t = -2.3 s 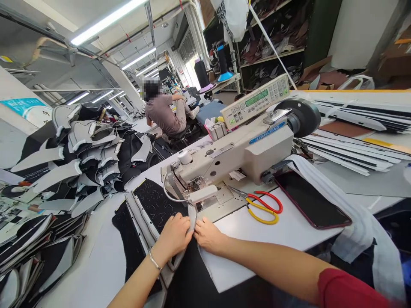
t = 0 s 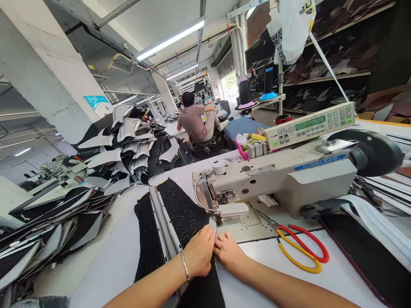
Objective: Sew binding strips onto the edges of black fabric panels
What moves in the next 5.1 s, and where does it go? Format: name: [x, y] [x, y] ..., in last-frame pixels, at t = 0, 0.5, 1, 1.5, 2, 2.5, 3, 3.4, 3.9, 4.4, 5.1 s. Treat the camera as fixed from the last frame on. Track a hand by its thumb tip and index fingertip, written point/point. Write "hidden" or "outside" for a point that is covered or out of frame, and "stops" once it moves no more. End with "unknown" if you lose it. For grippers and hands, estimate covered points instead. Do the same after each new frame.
black fabric panel with grey trim: [175, 248] [175, 237] [178, 232] [175, 235] [178, 238] [182, 238] [180, 239] stops
left hand: [211, 262]/[217, 235] [207, 244]/[213, 223] [207, 236]/[214, 223] [208, 246]/[214, 230] [214, 246]/[219, 231] [216, 246]/[221, 230] stops
right hand: [215, 252]/[216, 251] [216, 250]/[211, 245] [216, 250]/[212, 243] [218, 265]/[216, 258] [223, 262]/[222, 259] [224, 261]/[224, 257] stops

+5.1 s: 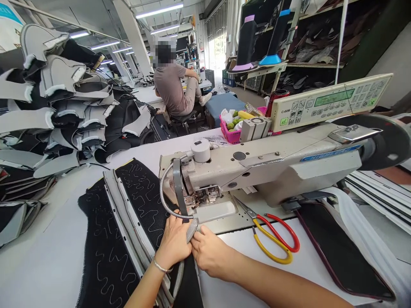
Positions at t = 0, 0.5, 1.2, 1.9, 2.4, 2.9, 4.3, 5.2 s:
black fabric panel with grey trim: [139, 238] [139, 242] [138, 240] [133, 221] [137, 239] [139, 242] [135, 248] [147, 252]
red and yellow handled scissors: [268, 231] [268, 231] [268, 231] [252, 237] [240, 242] [222, 236] [259, 240] [283, 232]
left hand: [188, 241]/[195, 220] [187, 244]/[194, 218] [186, 247]/[194, 220] [187, 248]/[193, 219] [185, 247]/[193, 219] [184, 244]/[193, 221] [180, 236]/[189, 223] [183, 232]/[190, 221]
right hand: [197, 259]/[196, 255] [215, 208]/[213, 213] [211, 208]/[213, 213] unknown

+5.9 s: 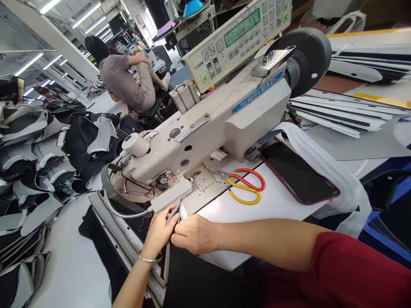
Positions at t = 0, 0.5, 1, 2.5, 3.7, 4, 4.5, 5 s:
black fabric panel with grey trim: [134, 250] [139, 250] [138, 252] [136, 241] [140, 248] [137, 247] stops
white binding strip with black edge: [183, 211] [184, 210] [184, 213] [220, 180] stops
left hand: [176, 216]/[177, 208] [169, 213]/[172, 209] [170, 214]/[173, 207] [172, 215]/[174, 214] [175, 226]/[185, 213] [176, 221]/[186, 208] [167, 218]/[175, 208] [173, 221]/[182, 209]
right hand: [178, 240]/[179, 241] [191, 233]/[192, 232] [190, 237]/[190, 236] [208, 212]/[202, 208] [189, 237]/[190, 237] [191, 228]/[193, 231] [193, 222]/[195, 226] [196, 223]/[197, 227]

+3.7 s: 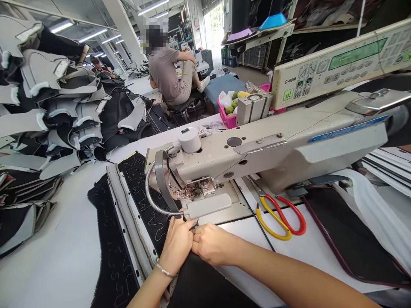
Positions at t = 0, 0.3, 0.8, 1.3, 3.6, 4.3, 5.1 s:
black fabric panel with grey trim: [146, 240] [144, 238] [143, 237] [144, 235] [148, 230] [151, 225] [142, 223]
left hand: [186, 232]/[197, 221] [188, 226]/[200, 216] [180, 220]/[190, 212] [185, 225]/[195, 216] [186, 220]/[194, 213] [178, 216]/[184, 215] [189, 223]/[192, 214]
right hand: [197, 250]/[198, 250] [202, 242]/[202, 245] [205, 236]/[208, 241] [209, 238]/[209, 243] [202, 229]/[200, 235] [211, 245]/[199, 256] [194, 253]/[193, 250]

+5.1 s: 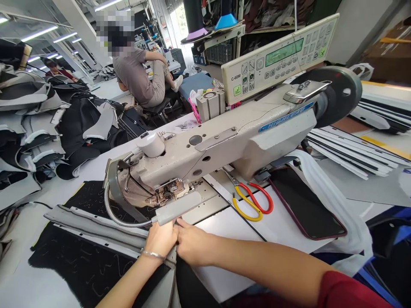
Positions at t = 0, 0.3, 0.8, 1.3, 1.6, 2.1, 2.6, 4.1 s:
black fabric panel with grey trim: [119, 240] [116, 242] [118, 244] [110, 238] [113, 238] [110, 237] [106, 235] [100, 238]
right hand: [180, 255]/[179, 252] [183, 275]/[184, 270] [182, 277]/[184, 271] [179, 261]/[177, 254] [181, 281]/[177, 267] [184, 277]/[180, 267] [184, 257]/[181, 254] [178, 260]/[171, 244]

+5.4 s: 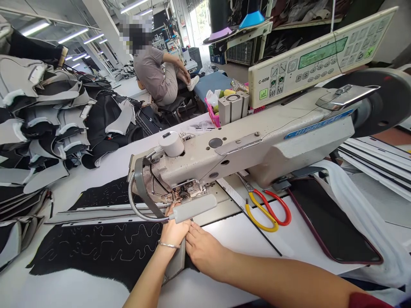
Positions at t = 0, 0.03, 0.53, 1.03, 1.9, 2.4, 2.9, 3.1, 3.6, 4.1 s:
left hand: [183, 216]/[184, 212] [183, 216]/[184, 212] [184, 219]/[187, 212] [184, 220]/[189, 211] [185, 219]/[190, 213] [188, 219]/[191, 220] [187, 220]/[193, 220] [186, 219]/[191, 218] [187, 218]/[190, 224] [186, 217]/[189, 221]
right hand: [186, 252]/[180, 236] [186, 252]/[180, 236] [186, 252]/[181, 242] [183, 249]/[176, 241] [188, 253]/[182, 242] stops

